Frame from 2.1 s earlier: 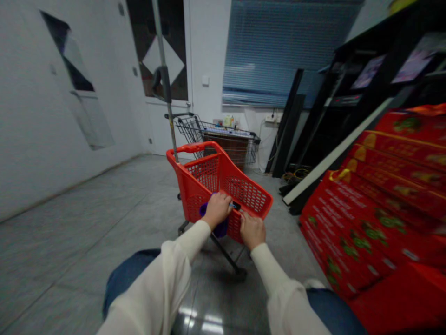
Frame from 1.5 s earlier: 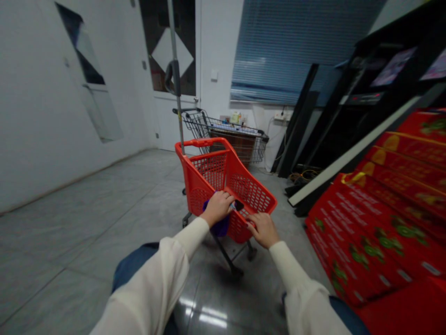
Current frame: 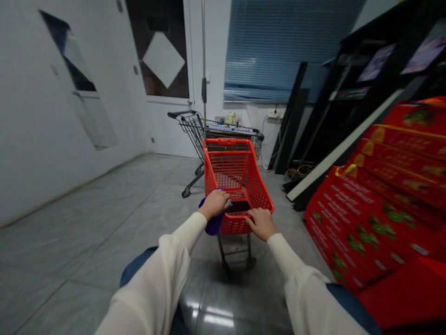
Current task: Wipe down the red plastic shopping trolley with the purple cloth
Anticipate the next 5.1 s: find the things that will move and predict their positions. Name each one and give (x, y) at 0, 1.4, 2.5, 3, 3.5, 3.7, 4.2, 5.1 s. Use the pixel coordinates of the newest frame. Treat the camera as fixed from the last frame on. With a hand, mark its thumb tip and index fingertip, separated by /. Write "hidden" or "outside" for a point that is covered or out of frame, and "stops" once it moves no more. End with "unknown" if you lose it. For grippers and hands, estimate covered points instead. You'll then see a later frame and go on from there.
red plastic shopping trolley: (234, 186) (236, 186) (239, 187) (243, 187) (245, 187) (246, 187) (247, 188) (252, 189)
purple cloth: (213, 221) (214, 221) (220, 224) (217, 226) (220, 229) (211, 222) (208, 221) (211, 227)
left hand: (229, 204)/(228, 202) (222, 209)/(218, 205) (235, 209)/(231, 209) (229, 209)/(226, 210) (231, 210)/(228, 210) (224, 205)/(221, 206) stops

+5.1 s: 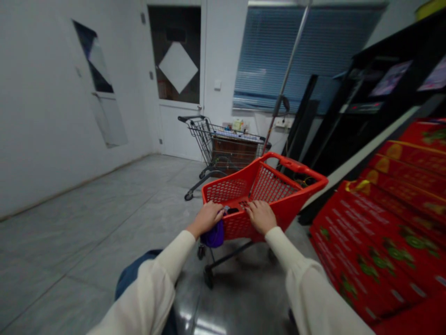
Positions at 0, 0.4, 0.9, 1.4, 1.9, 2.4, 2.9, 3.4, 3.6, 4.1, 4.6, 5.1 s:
red plastic shopping trolley: (258, 197) (263, 197) (270, 203) (273, 205) (272, 205) (273, 205) (265, 203) (257, 202) (256, 202) (255, 203) stops
purple cloth: (213, 234) (218, 225) (220, 223) (227, 222) (235, 223) (240, 222) (237, 220) (231, 217) (242, 220) stops
left hand: (224, 211)/(222, 214) (233, 206)/(230, 207) (233, 203)/(229, 204) (244, 205)/(240, 206) (250, 205)/(246, 206) (254, 204)/(250, 205) (248, 201)/(244, 203) (244, 197)/(240, 201) (252, 201)/(247, 203) stops
right hand: (245, 208)/(246, 208) (247, 206)/(249, 209) (249, 206)/(249, 208) (260, 208)/(261, 213) (260, 209)/(261, 213) (270, 208)/(271, 211) (260, 207)/(261, 211) (265, 206)/(265, 209) (266, 206)/(266, 210) (267, 208)/(267, 211) (265, 207)/(266, 211) (263, 208)/(264, 210)

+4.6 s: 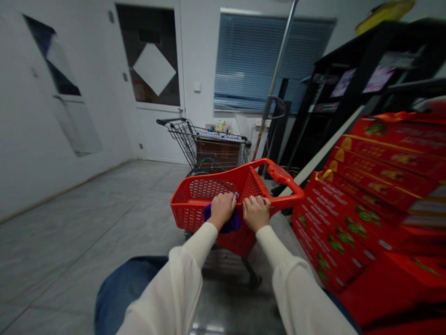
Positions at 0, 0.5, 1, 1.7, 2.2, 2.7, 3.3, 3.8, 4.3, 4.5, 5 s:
red plastic shopping trolley: (235, 201) (232, 200) (233, 201) (227, 201) (220, 200) (222, 200) (216, 200) (216, 198) stops
purple cloth: (226, 220) (225, 219) (224, 220) (237, 218) (224, 215) (224, 216) (232, 214) (234, 214) (231, 213) (222, 214) (231, 217)
left hand: (234, 198)/(231, 201) (233, 198)/(230, 201) (231, 199)/(228, 202) (243, 195)/(240, 199) (231, 193)/(229, 197) (230, 193)/(228, 197) (242, 192)/(239, 195) (246, 192)/(243, 193) (244, 191)/(240, 192) (229, 190)/(227, 192) (240, 190)/(237, 192)
right hand: (244, 202)/(245, 206) (242, 203)/(244, 205) (243, 203)/(245, 205) (257, 196)/(259, 199) (245, 196)/(247, 199) (244, 195)/(246, 199) (254, 195)/(256, 198) (259, 193)/(258, 196) (255, 193)/(254, 197) (263, 189)/(257, 189) (257, 191)/(250, 190)

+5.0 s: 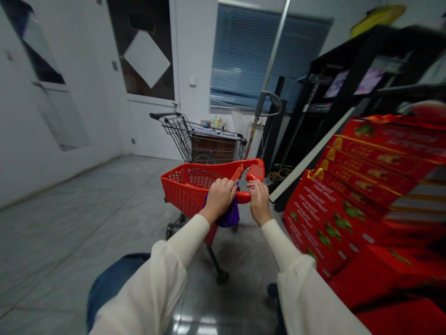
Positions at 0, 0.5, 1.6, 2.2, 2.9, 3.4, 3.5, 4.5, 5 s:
red plastic shopping trolley: (211, 192) (214, 186) (222, 189) (225, 190) (225, 191) (226, 191) (225, 191) (223, 192) (219, 192)
purple cloth: (227, 213) (215, 208) (209, 211) (192, 203) (199, 200) (201, 198) (198, 198) (204, 197) (204, 195)
left hand: (236, 187)/(233, 189) (222, 182)/(220, 186) (227, 183)/(223, 185) (218, 179)/(215, 180) (214, 175)/(211, 176) (214, 176)/(211, 176) (208, 174)/(206, 174) (217, 174)/(215, 174) (217, 174)/(215, 175)
right hand: (253, 188)/(246, 186) (250, 179)/(244, 175) (246, 179)/(243, 173) (234, 180)/(232, 173) (234, 179)/(233, 173) (235, 180)/(234, 173) (234, 180)/(232, 173) (244, 185)/(242, 178) (242, 189)/(240, 181)

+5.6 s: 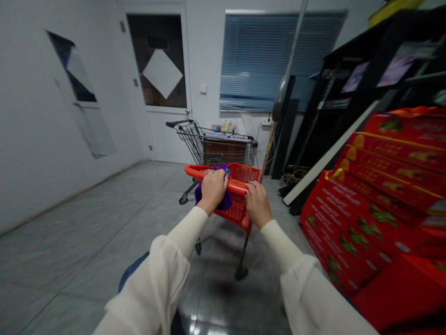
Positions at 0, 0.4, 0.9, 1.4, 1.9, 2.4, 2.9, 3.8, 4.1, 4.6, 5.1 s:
red plastic shopping trolley: (229, 195) (230, 194) (231, 193) (237, 194) (243, 197) (252, 201) (253, 203) (248, 202) stops
purple cloth: (215, 193) (216, 195) (214, 197) (209, 200) (200, 199) (198, 194) (213, 208) (219, 208) (220, 207) (225, 211) (227, 212)
left hand: (227, 177)/(225, 179) (227, 178)/(225, 179) (225, 180)/(224, 181) (222, 177)/(219, 181) (212, 181)/(210, 181) (212, 181)/(210, 179) (224, 201)/(224, 201) (233, 192)/(230, 192) (240, 199)/(236, 198) stops
right hand: (247, 192)/(243, 185) (243, 196)/(242, 186) (249, 198)/(255, 181) (234, 194)/(240, 186) (233, 193)/(233, 191) (231, 201)/(230, 189) (237, 203)/(236, 197) (251, 205)/(250, 209) (250, 205)/(250, 208) (251, 205)/(251, 206) (255, 206)/(254, 209)

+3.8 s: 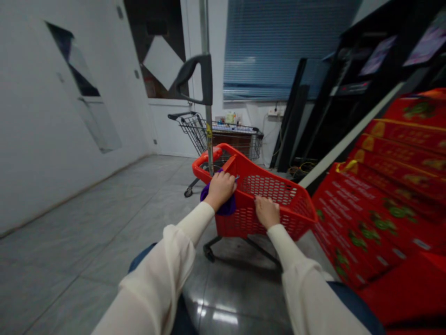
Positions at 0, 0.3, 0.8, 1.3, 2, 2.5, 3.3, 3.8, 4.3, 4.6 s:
red plastic shopping trolley: (252, 195) (252, 194) (251, 193) (250, 192) (249, 191) (247, 190) (243, 187) stops
purple cloth: (222, 201) (223, 200) (229, 204) (231, 205) (226, 202) (226, 203) (226, 202) (229, 204) (237, 211) (242, 213)
left hand: (237, 185)/(234, 184) (244, 191)/(241, 190) (243, 189)/(240, 190) (243, 189)/(240, 189) (249, 192)/(246, 192) (248, 190)/(244, 191) (246, 189)/(243, 190) (249, 192)/(246, 193) (254, 199)/(252, 199) (252, 197)/(250, 197)
right hand: (256, 198)/(255, 202) (255, 198)/(255, 201) (256, 198)/(255, 199) (260, 199)/(258, 202) (270, 204)/(269, 205) (266, 203)/(265, 204) (269, 207)/(269, 209) (274, 213)/(271, 212) (270, 215)/(266, 216) (272, 216)/(266, 216)

